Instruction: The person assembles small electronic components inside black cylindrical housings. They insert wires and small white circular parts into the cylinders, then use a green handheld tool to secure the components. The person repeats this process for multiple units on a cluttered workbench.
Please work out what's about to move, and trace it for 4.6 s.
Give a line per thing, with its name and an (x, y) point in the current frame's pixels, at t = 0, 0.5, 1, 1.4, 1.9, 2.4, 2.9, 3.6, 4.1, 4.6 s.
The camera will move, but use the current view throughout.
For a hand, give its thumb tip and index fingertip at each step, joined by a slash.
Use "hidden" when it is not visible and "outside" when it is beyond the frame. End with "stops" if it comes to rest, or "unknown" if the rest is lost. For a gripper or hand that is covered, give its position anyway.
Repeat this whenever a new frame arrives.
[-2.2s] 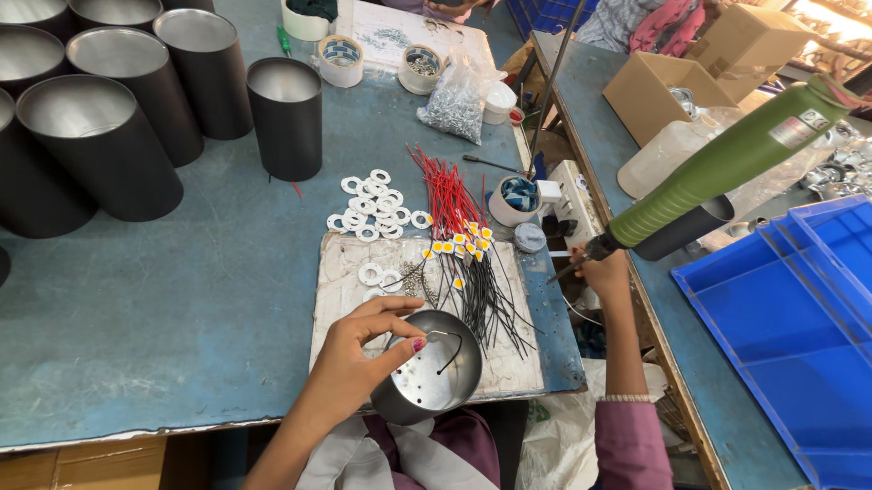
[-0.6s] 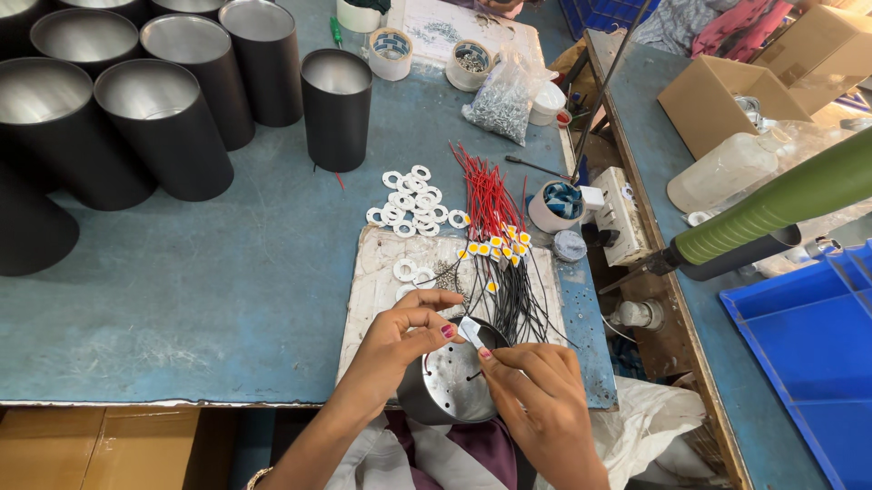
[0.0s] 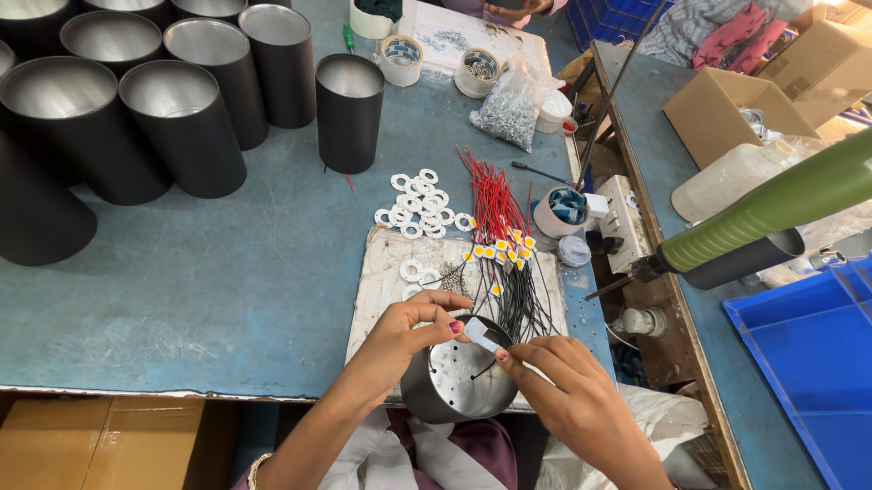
LED chip with red and black wires: (476, 329) (476, 331) (475, 335) (477, 336) (469, 337) (462, 346) (468, 358) (479, 358) (462, 377) (462, 374)
small white applicator stick: (489, 344) (506, 332) (495, 338) (493, 346) (792, 324) (687, 292) (594, 263) stops
left hand: (449, 331)/(459, 344) (453, 330)/(462, 345) (453, 337)/(460, 347) (457, 338)/(463, 350) (452, 343)/(456, 344) (443, 353)/(453, 347) (446, 364)/(456, 359) (447, 352)/(451, 350) (417, 370)/(430, 361) (436, 396)/(453, 377)
right hand: (519, 388)/(503, 352) (538, 357)/(533, 338) (526, 348)/(513, 335) (518, 351)/(509, 341) (785, 351)/(791, 341) (588, 255)/(587, 249) (561, 374)/(559, 348) (501, 382)/(504, 376) (482, 385)/(484, 384) (487, 383)/(487, 377)

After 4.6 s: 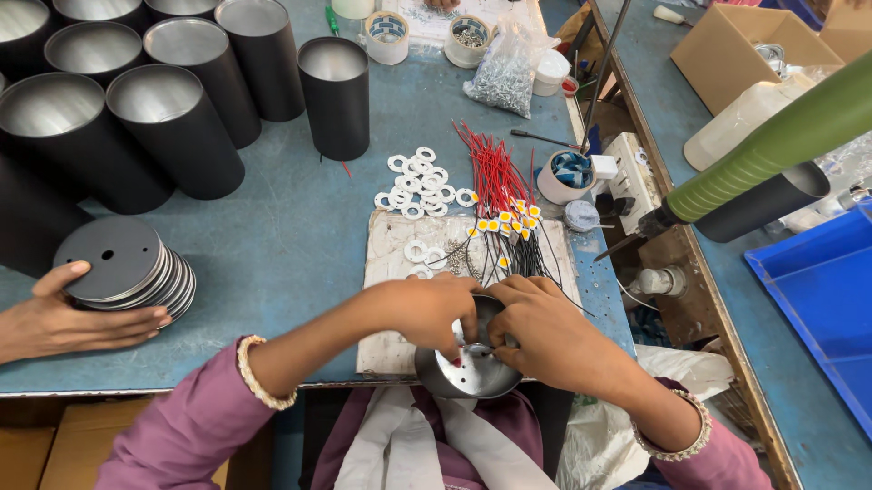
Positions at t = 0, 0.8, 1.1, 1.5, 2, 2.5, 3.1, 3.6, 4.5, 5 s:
black cylindrical housing: (470, 353) (472, 349) (470, 348) (473, 349) (478, 350) (479, 352) (479, 349) (481, 351) (486, 351) (490, 355)
left hand: (453, 372)/(468, 352) (467, 358)/(467, 341) (464, 360)/(465, 339) (468, 356)/(470, 340) (456, 338)/(464, 319) (475, 354)/(479, 329) (452, 342)/(459, 319) (462, 347)/(468, 324) (461, 350)/(465, 330) (460, 363)/(464, 339)
right hand: (502, 355)/(501, 349) (531, 381)/(504, 356) (527, 377)/(499, 355) (520, 385)/(497, 357) (515, 393)/(491, 359) (498, 408)/(488, 360) (496, 403)/(485, 360) (492, 405)/(490, 364) (492, 411)/(493, 367) (491, 420)/(491, 369)

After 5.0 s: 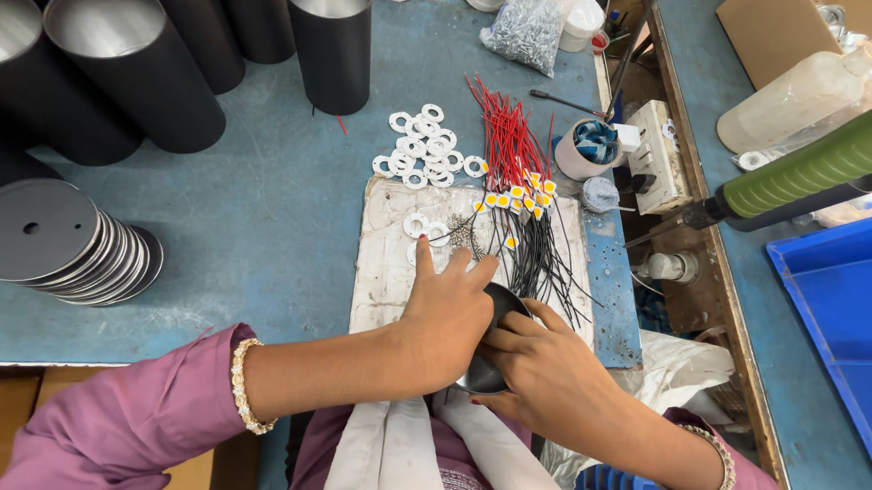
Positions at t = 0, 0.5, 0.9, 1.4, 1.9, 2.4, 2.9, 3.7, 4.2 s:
white plastic ring: (474, 166) (474, 166) (474, 166) (474, 166) (474, 166) (474, 166) (480, 163) (484, 347) (469, 349)
left hand: (456, 345)/(461, 320) (452, 344)/(457, 320) (457, 348)/(456, 322) (460, 347)/(461, 318) (462, 337)/(466, 314) (462, 344)/(474, 316) (484, 296)/(516, 299) (479, 302)/(478, 280) (475, 312)/(484, 319)
right hand: (485, 407)/(488, 354) (482, 409)/(486, 358) (472, 418)/(497, 375) (489, 409)/(486, 359) (487, 403)/(499, 367) (510, 183)/(508, 169) (471, 172)/(480, 153) (489, 371)/(502, 332) (525, 356)/(525, 322)

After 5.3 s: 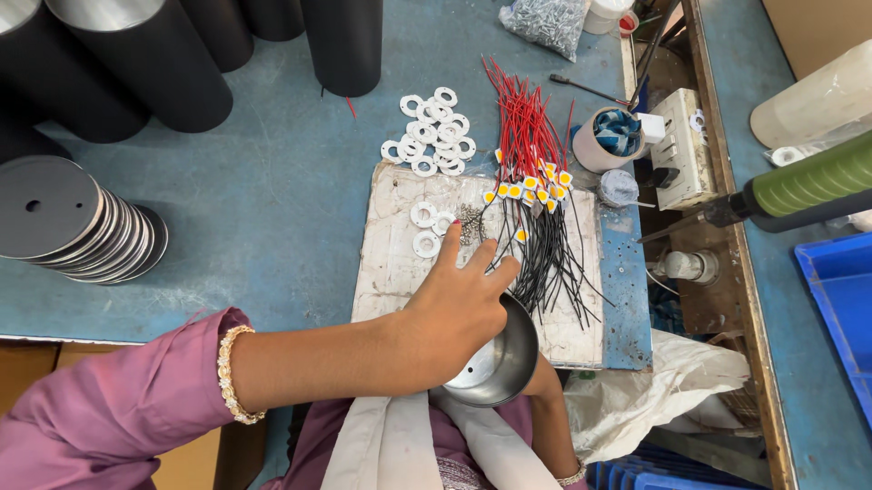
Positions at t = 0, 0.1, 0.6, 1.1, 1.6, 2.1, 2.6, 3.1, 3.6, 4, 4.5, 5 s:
black cylindrical housing: (488, 351) (488, 351) (489, 353) (483, 353) (466, 356) (466, 352) (471, 352) (479, 356) (492, 354) (497, 351) (507, 346) (506, 343)
left hand: (459, 340)/(471, 317) (456, 338)/(468, 316) (463, 345)/(473, 326) (483, 345)/(488, 331) (453, 346)/(455, 338) (447, 346)/(456, 335) (451, 344)/(464, 330) (474, 347)/(478, 339) (488, 345)/(491, 337) (494, 340)/(499, 328) (507, 333)/(510, 324) (508, 331)/(510, 322)
right hand: (472, 377)/(472, 325) (473, 378)/(473, 325) (485, 383)/(484, 328) (510, 347)/(508, 291) (474, 228)/(473, 214) (464, 207)/(465, 203) (518, 240)/(523, 234) (621, 249)/(617, 248) (618, 246)/(620, 243) (602, 240)/(602, 238) (623, 230)/(624, 229) (627, 248)/(631, 247)

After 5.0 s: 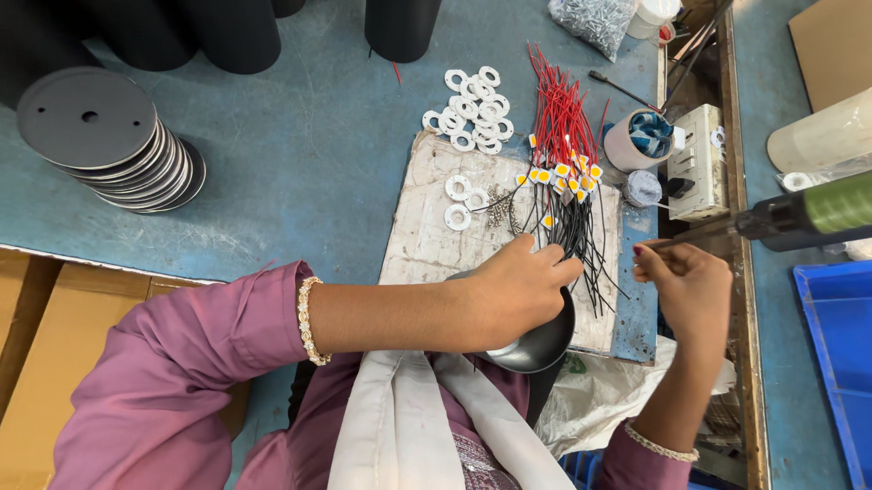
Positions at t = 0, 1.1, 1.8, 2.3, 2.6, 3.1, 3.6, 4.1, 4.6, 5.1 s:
black cylindrical housing: (518, 324) (526, 323) (532, 319) (547, 323) (528, 326) (518, 328) (521, 332) (527, 330) (526, 332) (510, 322)
green electric screwdriver: (831, 208) (831, 208) (831, 208) (831, 208) (831, 208) (859, 307) (759, 379) (681, 337) (676, 328) outside
left hand: (521, 312)/(524, 305) (529, 313)/(535, 302) (535, 310)/(537, 302) (551, 316)/(555, 307) (539, 317)/(542, 309) (519, 320)/(518, 315) (519, 326)/(525, 314) (524, 326)/(532, 312) (529, 328)/(532, 317) (508, 313)/(511, 308)
right hand: (640, 249)/(643, 249) (455, 394)/(436, 372) (379, 328)/(377, 310) (569, 416)/(515, 414) (868, 249)/(809, 210) outside outside (789, 416)/(785, 406) (708, 372)/(680, 421) outside

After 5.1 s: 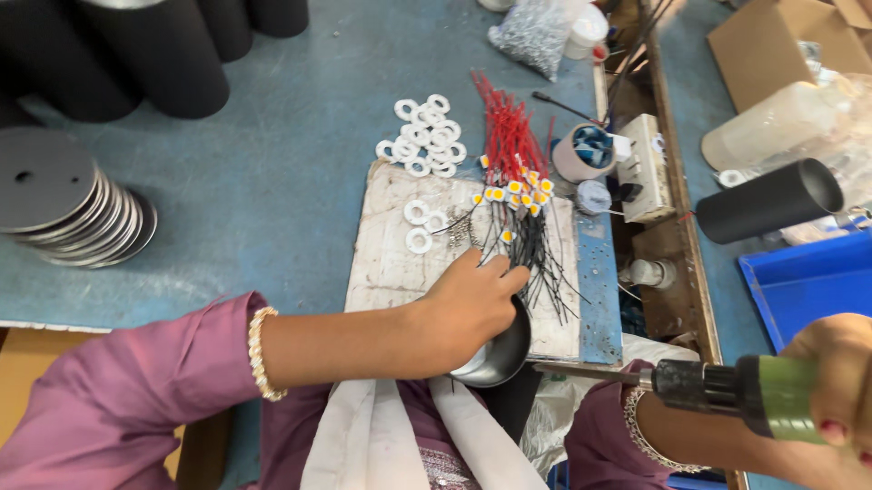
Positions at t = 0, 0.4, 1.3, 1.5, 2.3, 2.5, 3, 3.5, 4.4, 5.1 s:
black cylindrical housing: (480, 339) (450, 320) (441, 294) (451, 293) (464, 293) (464, 293) (464, 293) (464, 293) (478, 297) (479, 298)
LED chip with red and black wires: hidden (437, 322) (433, 296) (444, 298) (455, 299) stops
white plastic ring: hidden (437, 322) (433, 296) (444, 298) (455, 299) stops
green electric screwdriver: (811, 399) outside (640, 122) (642, 124) outside outside outside hidden (703, 100) (681, 85)
left hand: (478, 329)/(481, 324) (429, 295)/(434, 291) (415, 264)/(431, 266) (429, 239)/(449, 235) (517, 377)/(528, 353) (515, 374)/(526, 366) (516, 390)/(517, 379) (456, 365)/(412, 284) (495, 350)/(432, 246) (494, 352)/(439, 252)
right hand: outside (843, 331)/(696, 260) (611, 160)/(554, 124) (622, 158)/(558, 122) outside/(841, 354) outside/(846, 353) outside/(797, 346) outside/(821, 317) (754, 199)/(561, 177) (749, 195)/(561, 187)

